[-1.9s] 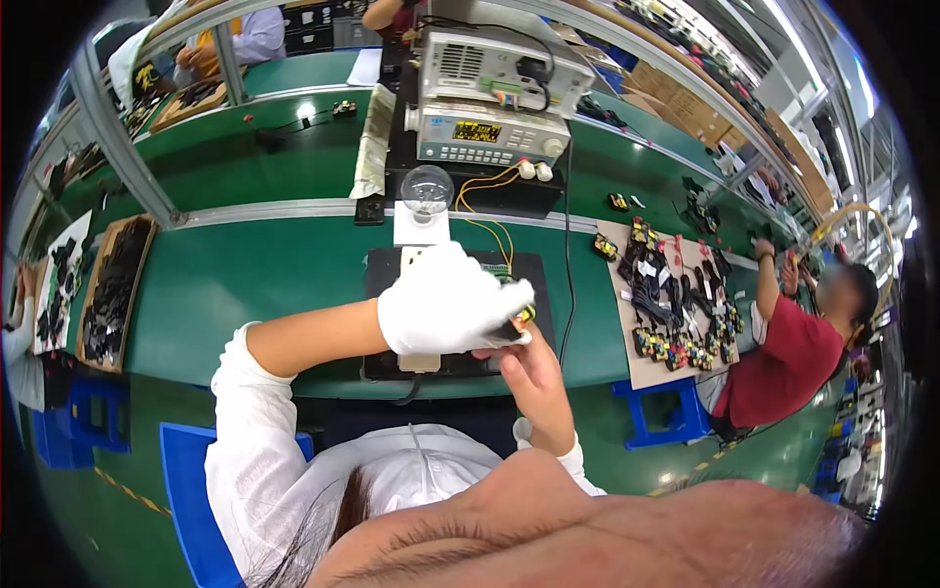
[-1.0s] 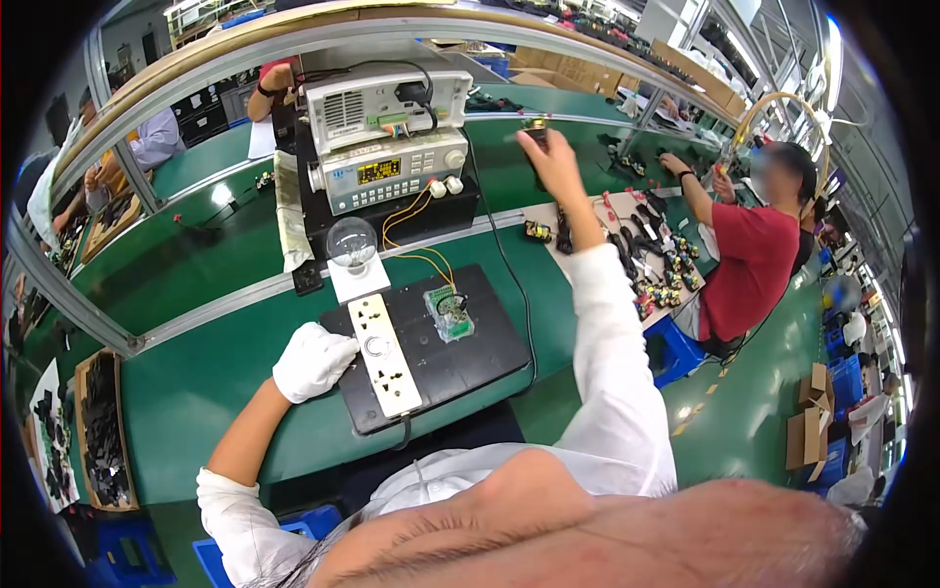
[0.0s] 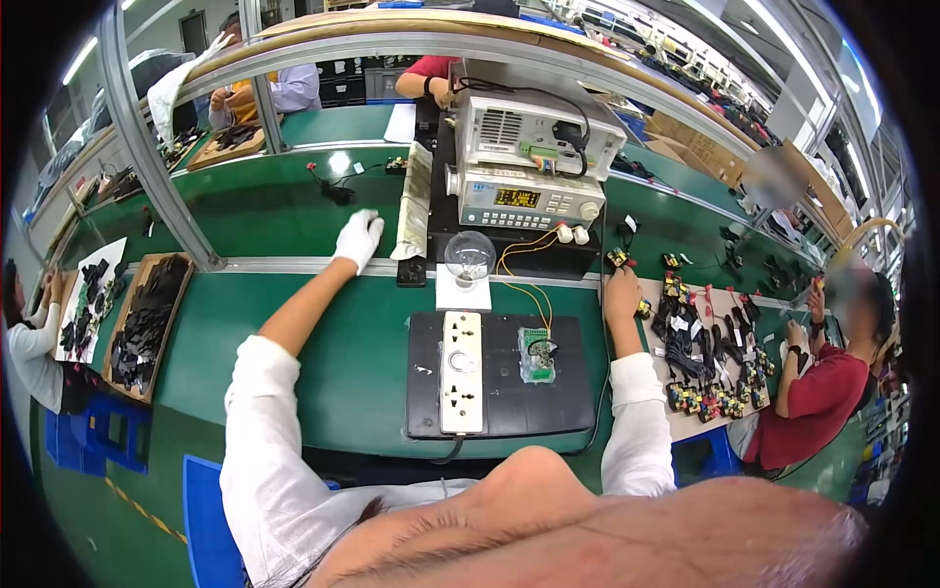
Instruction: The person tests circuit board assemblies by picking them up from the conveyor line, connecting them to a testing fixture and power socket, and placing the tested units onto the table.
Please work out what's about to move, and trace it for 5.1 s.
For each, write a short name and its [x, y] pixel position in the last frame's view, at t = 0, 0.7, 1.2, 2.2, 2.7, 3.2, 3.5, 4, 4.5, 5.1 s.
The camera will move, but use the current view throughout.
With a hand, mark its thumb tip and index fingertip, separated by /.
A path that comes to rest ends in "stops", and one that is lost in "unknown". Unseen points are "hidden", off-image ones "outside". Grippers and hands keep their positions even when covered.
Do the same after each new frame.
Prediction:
black adapter with yellow circuit board and cable: [395, 165] [406, 158] [391, 170] [430, 181] [499, 332] [494, 345] [474, 335] [467, 331] [460, 326] [455, 322]
left hand: [381, 222]/[376, 215] [404, 167]/[404, 151] [393, 173]/[393, 172] [463, 209]/[443, 109] [475, 363]/[481, 315] [470, 379]/[475, 334] [469, 375]/[464, 334] [467, 380]/[457, 335] stops
right hand: [606, 278]/[616, 273] [598, 277]/[600, 258] [602, 276]/[601, 265] [530, 446]/[475, 394] [706, 375]/[682, 337] [679, 353]/[673, 338] [697, 396]/[686, 396] [556, 359]/[562, 358] [533, 360]/[544, 362] [530, 358]/[540, 358]

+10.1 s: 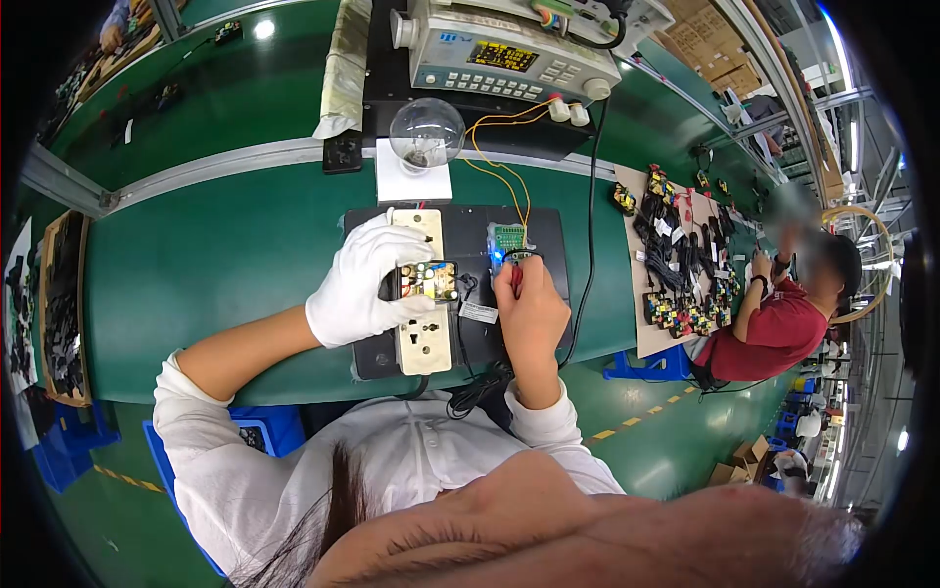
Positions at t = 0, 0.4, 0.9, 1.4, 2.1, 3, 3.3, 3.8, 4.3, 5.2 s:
black adapter with yellow circuit board and cable: [426, 281] [428, 280] [442, 291] [617, 279] [734, 95] [683, 151] stops
left hand: [429, 307]/[425, 258] [429, 313]/[425, 251] [445, 327]/[439, 266] [555, 377]/[571, 372] [360, 161]/[347, 129] [364, 172]/[355, 150] [356, 162]/[345, 134] [358, 151]/[343, 128] [363, 158]/[352, 139] [313, 103]/[294, 76]
right hand: [508, 265]/[521, 277] [508, 266]/[520, 275] [575, 306]/[556, 307] [570, 309]/[551, 286] [715, 81]/[710, 96] [577, 138]/[592, 131] [653, 84]/[652, 70] [764, 448]/[816, 456] [755, 381]/[803, 402] [708, 436]/[743, 389]

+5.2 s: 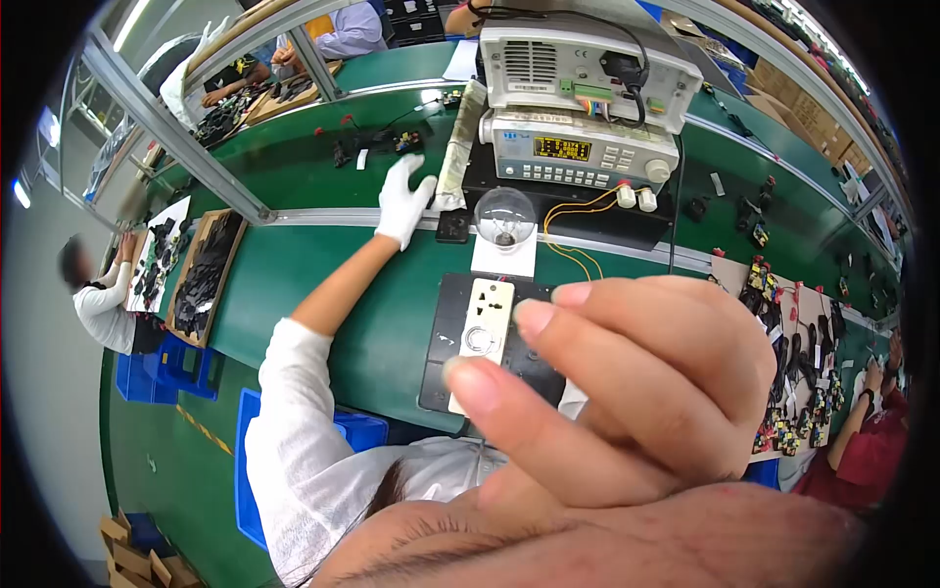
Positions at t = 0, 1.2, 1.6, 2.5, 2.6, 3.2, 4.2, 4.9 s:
black adapter with yellow circuit board and cable: [410, 141] [410, 141] [434, 143] [346, 178] [336, 207] [325, 219] [373, 283] [397, 285]
left hand: [431, 182]/[417, 158] [436, 150]/[418, 139] [445, 151]/[426, 153] [325, 220]/[315, 196] [305, 277]/[277, 227] [241, 350]/[226, 309] [360, 349]/[370, 280] [358, 318]/[388, 282]
right hand: [478, 434]/[472, 374] [465, 424]/[452, 265] [552, 323]/[552, 195] [556, 318]/[555, 202] [443, 372]/[383, 226] [431, 488]/[407, 464] [691, 366]/[671, 329] [682, 367]/[676, 330]

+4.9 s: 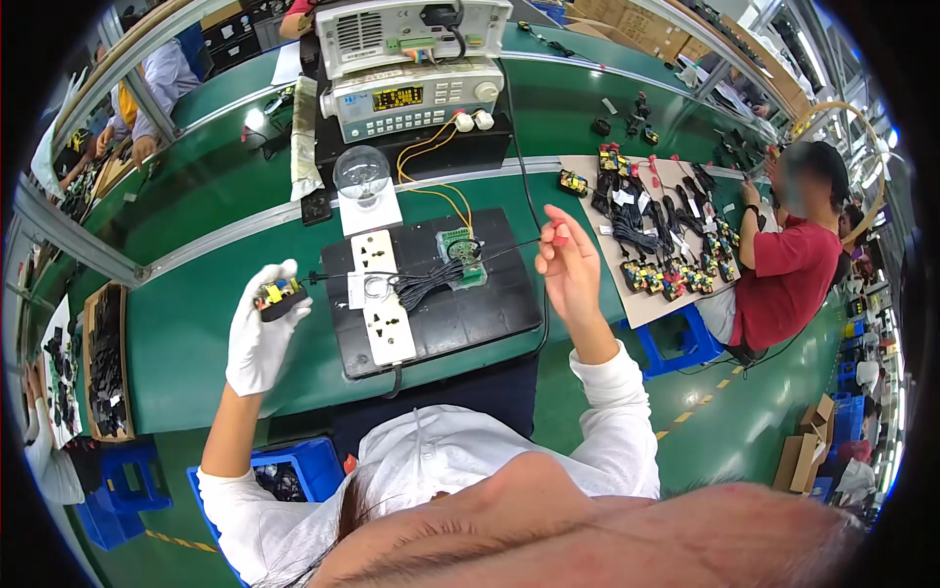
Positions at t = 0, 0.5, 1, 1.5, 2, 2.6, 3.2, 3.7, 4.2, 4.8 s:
black adapter with yellow circuit board and cable: [280, 297] [337, 284] [383, 290] [374, 276] [369, 277] stops
left hand: [262, 302]/[277, 265] [361, 308]/[344, 250] [402, 316]/[385, 275] [397, 298]/[367, 265] [390, 313]/[366, 267] [389, 312]/[366, 268] [389, 312]/[369, 267] [388, 316]/[369, 267] [387, 313]/[369, 267] [388, 306]/[366, 258]
right hand: [565, 230]/[547, 206] [678, 281]/[663, 273] [514, 288]/[514, 274] [456, 268]/[464, 262] [452, 267]/[462, 262] [454, 267]/[460, 261] stops

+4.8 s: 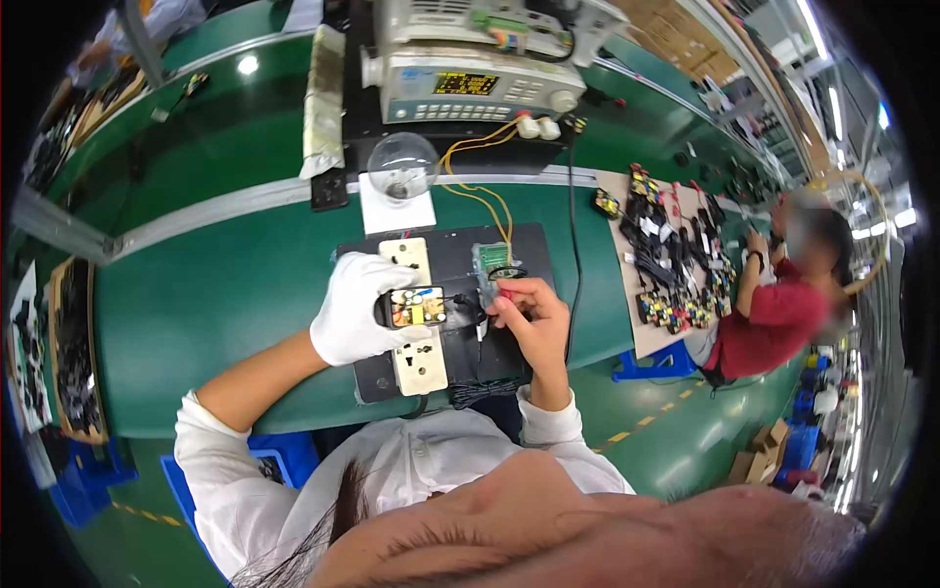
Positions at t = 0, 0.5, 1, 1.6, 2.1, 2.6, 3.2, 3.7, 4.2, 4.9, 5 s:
black adapter with yellow circuit board and cable: [416, 307] [540, 396] [698, 488] [749, 466] [698, 110] [587, 146] [635, 220] stops
black adapter with yellow circuit board and cable: [195, 84] [195, 84] [195, 84] [195, 84] [195, 84] [195, 84] [195, 84] [195, 84] [196, 153] [257, 206] [267, 215]
left hand: [419, 330]/[404, 279] [460, 342]/[480, 311] [566, 388]/[608, 397] [417, 365]/[448, 349] [395, 359]/[414, 346] [391, 357]/[411, 351] [168, 192]/[148, 188] [169, 200]/[167, 206] [188, 211]/[186, 228] [322, 215]/[322, 207] [281, 173]/[289, 139]
right hand: [497, 299]/[499, 283] [601, 400]/[574, 361] [575, 411]/[543, 361] [651, 400]/[633, 338] [665, 85]/[653, 89] [562, 133]/[569, 154] [591, 216]/[584, 207] [570, 259]/[555, 254] [533, 306]/[506, 310] [405, 321]/[394, 340] [415, 336]/[406, 362]

